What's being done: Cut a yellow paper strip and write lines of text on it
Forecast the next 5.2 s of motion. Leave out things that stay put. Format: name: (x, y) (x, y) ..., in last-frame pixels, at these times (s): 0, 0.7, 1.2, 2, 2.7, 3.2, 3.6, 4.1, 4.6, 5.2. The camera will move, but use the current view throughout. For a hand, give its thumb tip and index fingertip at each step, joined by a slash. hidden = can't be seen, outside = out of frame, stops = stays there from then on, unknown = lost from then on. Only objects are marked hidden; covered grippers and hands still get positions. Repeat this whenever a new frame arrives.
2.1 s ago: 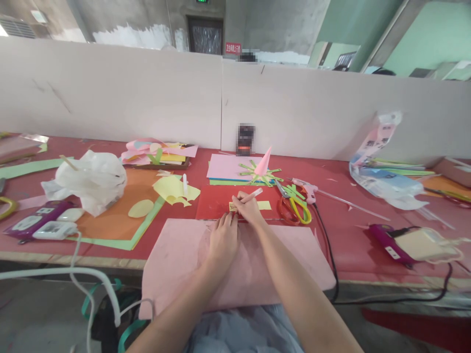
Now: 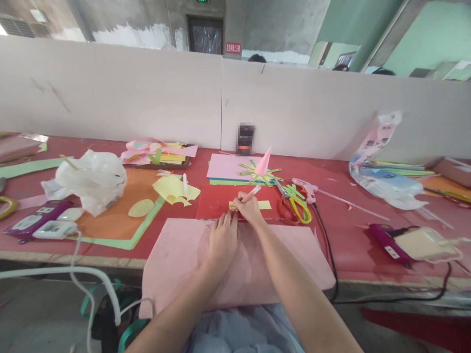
white and pink pen: (249, 196) (258, 196) (259, 197) (253, 194) stops
right hand: (236, 199)/(243, 205) (242, 193)/(246, 201) (243, 191)/(246, 201) (238, 196)/(244, 204) stops

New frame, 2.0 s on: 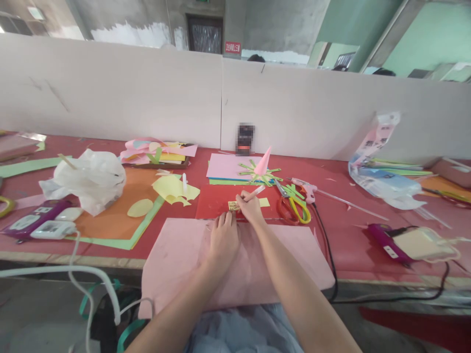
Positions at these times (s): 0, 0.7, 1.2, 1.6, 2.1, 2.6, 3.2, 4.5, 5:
right hand: (238, 196)/(243, 204) (238, 198)/(244, 204) (239, 197)/(244, 204) (239, 198)/(244, 204) (240, 199)/(244, 204) (241, 198)/(245, 204) (241, 198)/(247, 204) (248, 188)/(244, 193) (246, 189)/(243, 195)

